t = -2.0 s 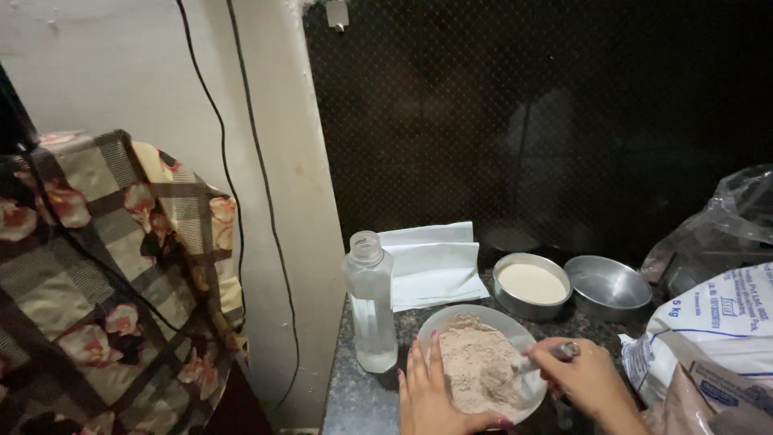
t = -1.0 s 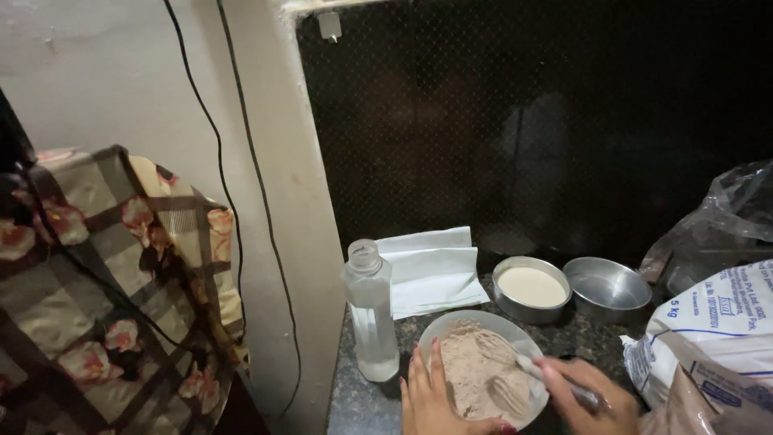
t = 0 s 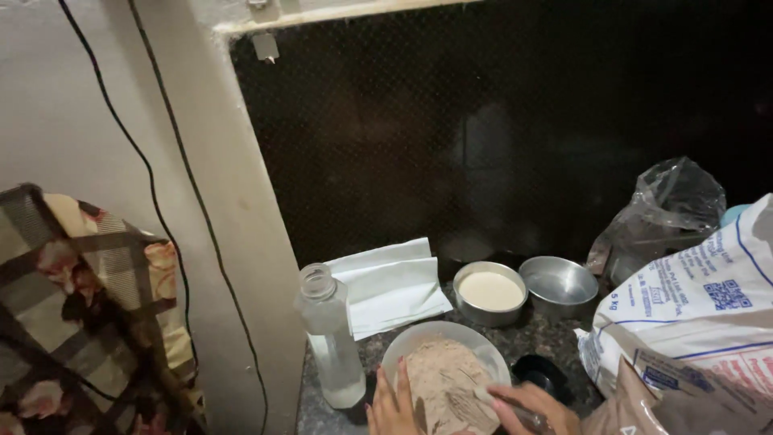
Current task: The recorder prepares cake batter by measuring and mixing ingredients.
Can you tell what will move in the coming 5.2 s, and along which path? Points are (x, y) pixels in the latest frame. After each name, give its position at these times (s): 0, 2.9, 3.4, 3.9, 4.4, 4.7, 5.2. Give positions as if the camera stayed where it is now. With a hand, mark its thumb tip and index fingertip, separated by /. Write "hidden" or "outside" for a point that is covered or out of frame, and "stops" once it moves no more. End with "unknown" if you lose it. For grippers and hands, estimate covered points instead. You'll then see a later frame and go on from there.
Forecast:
metal whisk: (490, 399) (496, 374) stops
black measuring cup: (535, 375) (535, 375) (553, 372) (507, 361) (448, 347) (468, 347) (468, 338)
clear plastic water bottle: (331, 340) (331, 340) (331, 340) (340, 341) (360, 318) (360, 329) (358, 334)
translucent mixing bowl of cake mix: (446, 382) (460, 367) stops
left hand: (463, 429)/(398, 358) (482, 423)/(414, 354) (432, 393)/(395, 352) (365, 332)/(301, 319) (386, 324)/(342, 292) (386, 340)/(363, 283) (384, 355)/(380, 296)

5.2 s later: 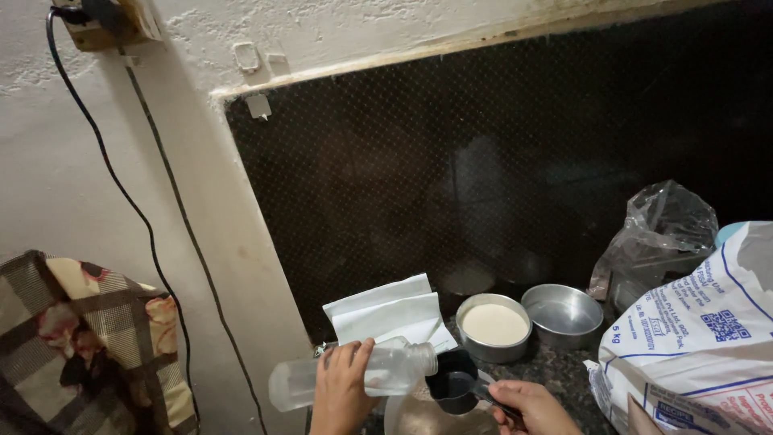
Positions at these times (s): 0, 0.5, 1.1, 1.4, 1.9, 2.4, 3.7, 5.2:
black measuring cup: (453, 381) (452, 386) (450, 392) (451, 394) (449, 393) (451, 391) (462, 363) (497, 358)
clear plastic water bottle: (353, 376) (351, 372) (349, 368) (351, 367) (351, 365) (357, 364) (335, 376) (340, 379)
left hand: (379, 398)/(370, 336) (372, 393)/(374, 340) (372, 386)/(374, 337) (376, 385)/(376, 334) (374, 383)/(375, 336) (385, 380)/(365, 324) (371, 366)/(310, 359) (382, 422)/(373, 403)
right hand: (493, 387)/(493, 397) (492, 396)/(490, 405) (492, 401)/(487, 410) (492, 402)/(490, 413) (489, 401)/(487, 411) (495, 401)/(487, 406) (505, 376)/(496, 382) (534, 369)/(528, 370)

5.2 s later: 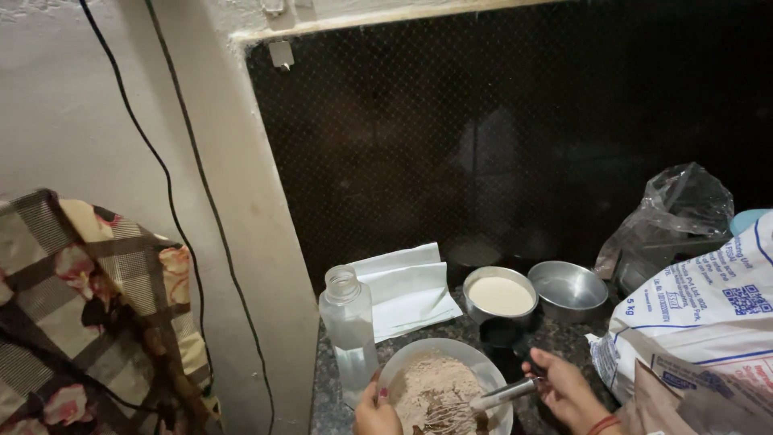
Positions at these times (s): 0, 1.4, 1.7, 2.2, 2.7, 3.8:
metal whisk: (486, 402) (454, 398) (478, 389) (462, 409) (502, 418) (506, 363)
translucent mixing bowl of cake mix: (444, 395) (451, 397) (456, 398) (461, 400) (457, 401) (474, 413)
left hand: (383, 391)/(375, 372) (388, 397)/(389, 369) (395, 390)/(392, 371) (401, 397)/(398, 375) (399, 388)/(395, 366) (412, 398)/(408, 376)
right hand: (536, 351)/(529, 352) (451, 387)/(453, 384) (466, 379)/(468, 388) (457, 403)/(460, 402) (481, 406)/(481, 404) (496, 356)/(499, 362)

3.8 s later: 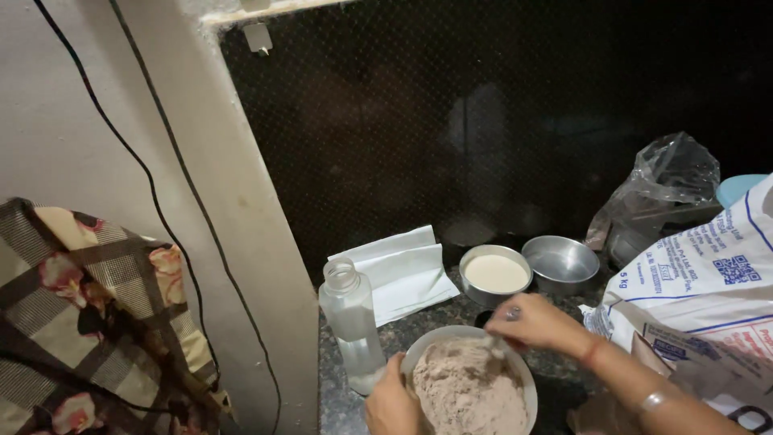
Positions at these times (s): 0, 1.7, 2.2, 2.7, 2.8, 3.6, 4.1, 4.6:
metal whisk: (498, 337) (501, 386) (501, 386) (501, 386) (501, 386) (501, 386) (501, 386) (462, 401)
black measuring cup: (486, 319) (486, 319) (500, 320) (486, 288) (481, 292) (513, 311) (503, 320) (503, 320)
translucent mixing bowl of cake mix: (469, 387) hidden hidden hidden (454, 371) (453, 373) (456, 374) (457, 378)
right hand: (488, 331)/(491, 336) (532, 343)/(527, 342) (521, 342)/(516, 343) (530, 314)/(520, 311) (525, 316)/(515, 312) (537, 332)/(529, 334) (549, 346)/(545, 347) (459, 403)/(458, 394)

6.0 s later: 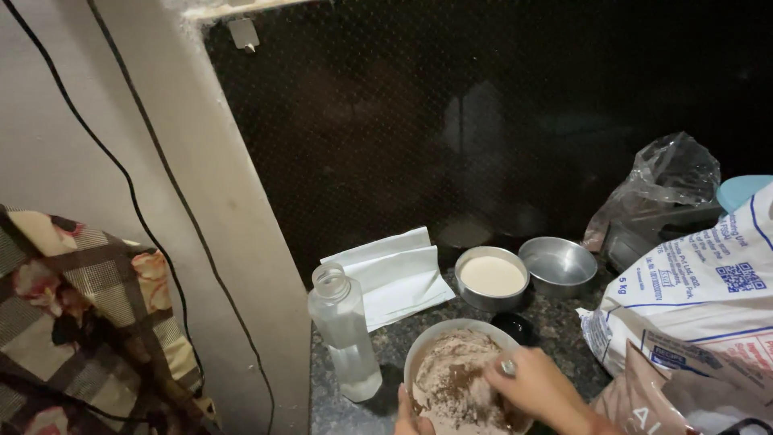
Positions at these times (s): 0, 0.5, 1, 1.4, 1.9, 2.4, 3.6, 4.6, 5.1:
metal whisk: (493, 379) (477, 361) (471, 361) (469, 355) (471, 348) (439, 343) (439, 336) (469, 398) (473, 390)
translucent mixing bowl of cake mix: (469, 381) (465, 376) (479, 376) (472, 374) (471, 372) (470, 373) (455, 375) stops
left hand: (414, 408)/(395, 383) (420, 409)/(401, 386) (424, 411)/(409, 376) (420, 412)/(402, 380) (417, 411)/(400, 379) (408, 401)/(397, 375) (401, 406)/(390, 367) (398, 399)/(386, 369) (398, 392)/(386, 365)
right hand: (483, 379)/(486, 375) (474, 358)/(484, 365) (467, 355)/(476, 357) (466, 351)/(473, 350) (464, 341)/(467, 339) (438, 343)/(438, 345) (437, 324)/(447, 333) (458, 400)/(463, 399) (463, 388)/(467, 382)

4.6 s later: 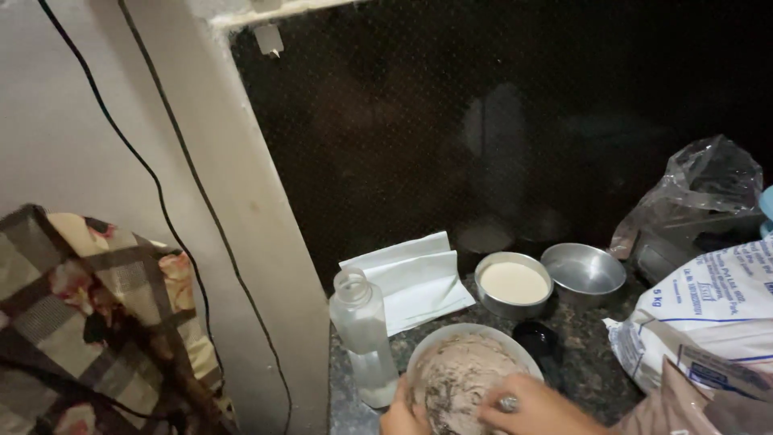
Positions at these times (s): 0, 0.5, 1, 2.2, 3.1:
metal whisk: (493, 408) (497, 401) (487, 400) (517, 392) (490, 375)
right hand: (480, 410)/(485, 409) (485, 398)/(489, 391) (480, 399)/(483, 393) (504, 393)/(505, 388) (481, 365)/(484, 365)

